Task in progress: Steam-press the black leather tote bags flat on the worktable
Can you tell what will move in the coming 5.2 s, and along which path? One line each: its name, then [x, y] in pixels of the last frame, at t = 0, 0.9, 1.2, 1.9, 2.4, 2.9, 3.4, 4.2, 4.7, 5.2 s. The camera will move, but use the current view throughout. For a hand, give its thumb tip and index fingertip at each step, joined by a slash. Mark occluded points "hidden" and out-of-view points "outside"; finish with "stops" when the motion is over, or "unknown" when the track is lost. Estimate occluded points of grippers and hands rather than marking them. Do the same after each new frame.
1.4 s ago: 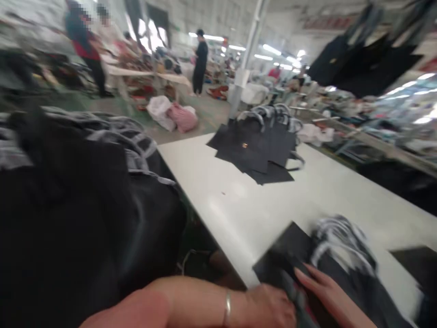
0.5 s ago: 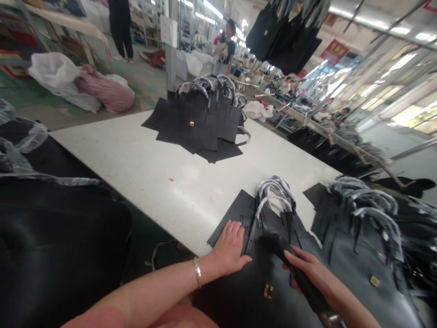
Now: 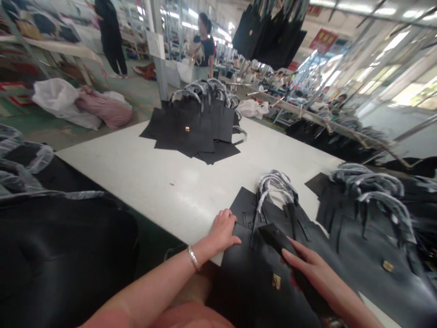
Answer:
black handheld nozzle tool with hose: [290, 258] [317, 268] [343, 311] [347, 306] [293, 277] [295, 250] [276, 255] [258, 242] [228, 231] [238, 221]
black leather tote bag with gold clasp: [270, 287] [278, 301] [279, 302] [246, 281] [223, 267] [224, 264] [218, 268] [210, 254] [208, 249] [211, 248]
left hand: [240, 242]/[238, 223] [241, 236]/[243, 229] [243, 240]/[243, 239] unknown
right hand: [283, 249]/[279, 237] [305, 257]/[300, 242] [331, 279]/[325, 274] [344, 293]/[343, 279] [291, 269]/[289, 256] [286, 232]/[285, 229] [267, 245]/[264, 236] [250, 236]/[251, 225] [219, 225]/[215, 219] [228, 214]/[229, 203]

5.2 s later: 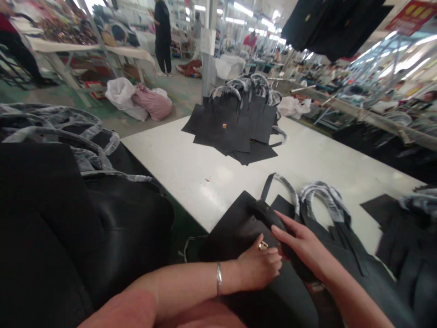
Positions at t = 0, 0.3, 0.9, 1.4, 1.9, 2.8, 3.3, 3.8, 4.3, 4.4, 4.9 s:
black handheld nozzle tool with hose: [281, 235] [370, 313] [350, 314] outside outside [329, 277] [341, 275] [323, 292] [320, 290] [320, 291] [324, 290]
black leather tote bag with gold clasp: [246, 255] [262, 234] [264, 234] [255, 204] [243, 189] stops
left hand: [279, 272]/[276, 267] [276, 232]/[278, 227] [297, 265]/[301, 253] [275, 223]/[280, 216] [331, 317]/[333, 290] outside/[320, 311] [303, 277]/[307, 276] [287, 246]/[286, 246] [291, 234]/[289, 234] [288, 247]/[289, 243] [286, 280]/[286, 276]
right hand: [272, 224]/[268, 211] [361, 297]/[350, 273] [353, 319]/[347, 300] outside/[322, 315] outside/[363, 311] [320, 261]/[311, 246] [333, 263]/[327, 248] [322, 290]/[314, 270] [320, 289]/[313, 269] [320, 289]/[313, 270] [321, 285]/[312, 267]

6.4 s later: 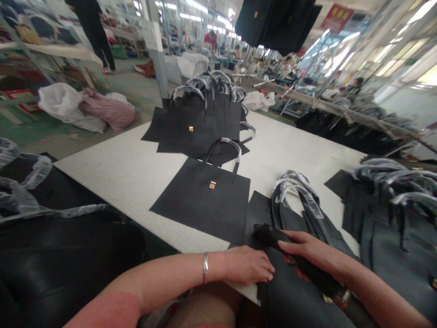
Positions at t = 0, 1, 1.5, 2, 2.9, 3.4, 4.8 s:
black handheld nozzle tool with hose: [290, 254] [297, 270] [298, 272] [302, 273] [323, 264] [315, 243] [348, 291]
left hand: [268, 283]/[266, 282] [260, 229]/[257, 228] [259, 223]/[259, 221] [264, 235]/[262, 234] [280, 298]/[278, 283] [278, 297]/[274, 286] [277, 291]/[276, 282]
right hand: [274, 239]/[272, 240] [289, 264]/[284, 247] [290, 264]/[284, 247] [296, 261]/[289, 246] [311, 253]/[305, 239] [300, 232]/[296, 224] [334, 275]/[324, 258]

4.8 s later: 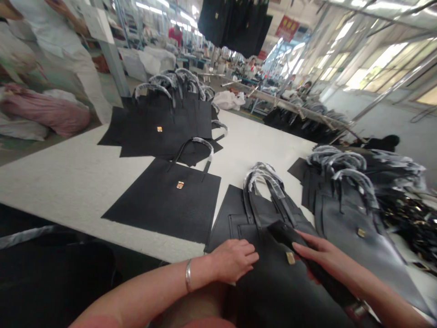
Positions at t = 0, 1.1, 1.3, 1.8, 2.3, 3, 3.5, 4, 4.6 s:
black handheld nozzle tool with hose: [304, 253] [299, 274] [292, 254] [303, 277] [266, 273] [267, 272] [252, 244] [292, 267] [283, 259]
black leather tote bag with gold clasp: [290, 278] [290, 278] [290, 278] [288, 295] [282, 278] [282, 278] [274, 276] [281, 288] [281, 288]
left hand: [253, 270]/[252, 262] [252, 267]/[258, 264] [251, 269]/[260, 263] [238, 248]/[246, 250] [230, 223]/[232, 222] [230, 207]/[229, 211] [235, 263]/[232, 259] [245, 260]/[245, 248] [247, 258]/[248, 252]
right hand: [293, 243]/[288, 232] [291, 260]/[281, 248] [285, 240]/[280, 230] [298, 275]/[291, 254] [270, 282]/[264, 254] [269, 277]/[263, 252] [243, 235]/[237, 225] [285, 260]/[278, 245] [270, 244]/[265, 247]

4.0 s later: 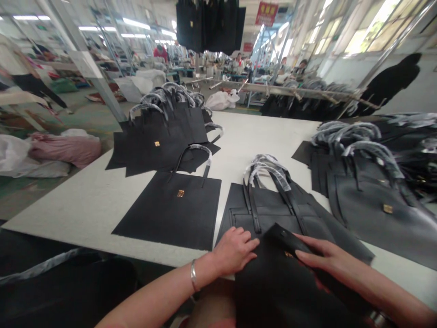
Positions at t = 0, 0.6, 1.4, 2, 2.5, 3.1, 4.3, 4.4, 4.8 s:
black handheld nozzle tool with hose: [304, 257] [292, 250] [337, 247] [342, 239] [354, 259] [333, 235] [334, 225] [334, 223] [337, 211]
black leather tote bag with gold clasp: [290, 278] [290, 278] [295, 268] [287, 275] [276, 267] [269, 255] stops
left hand: [255, 256]/[254, 245] [257, 255]/[258, 248] [291, 265]/[296, 250] [282, 271]/[292, 265] [298, 269]/[298, 250] [295, 266]/[296, 247] [296, 265]/[295, 245] [295, 264]/[294, 245] [291, 260]/[284, 233]
right hand: [294, 251]/[287, 236] [276, 236]/[273, 240] [319, 228]/[314, 227] [325, 220]/[322, 217] [338, 237]/[332, 238] [318, 221]/[312, 215] [325, 211]/[325, 216] [320, 209]/[320, 214] [324, 197]/[321, 195]

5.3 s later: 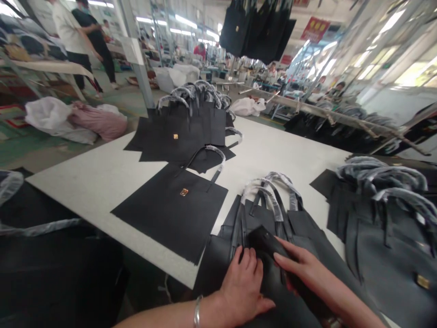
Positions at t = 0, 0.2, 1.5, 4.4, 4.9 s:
black handheld nozzle tool with hose: [281, 259] [274, 254] [272, 247] hidden hidden
black leather tote bag with gold clasp: [256, 287] [253, 286] [258, 297] [256, 266] [238, 205]
left hand: [279, 310]/[261, 260] [277, 308]/[261, 262] [278, 312]/[263, 265] outside unknown
right hand: [274, 254]/[269, 238] [263, 245]/[258, 234] [258, 232]/[255, 222] unknown

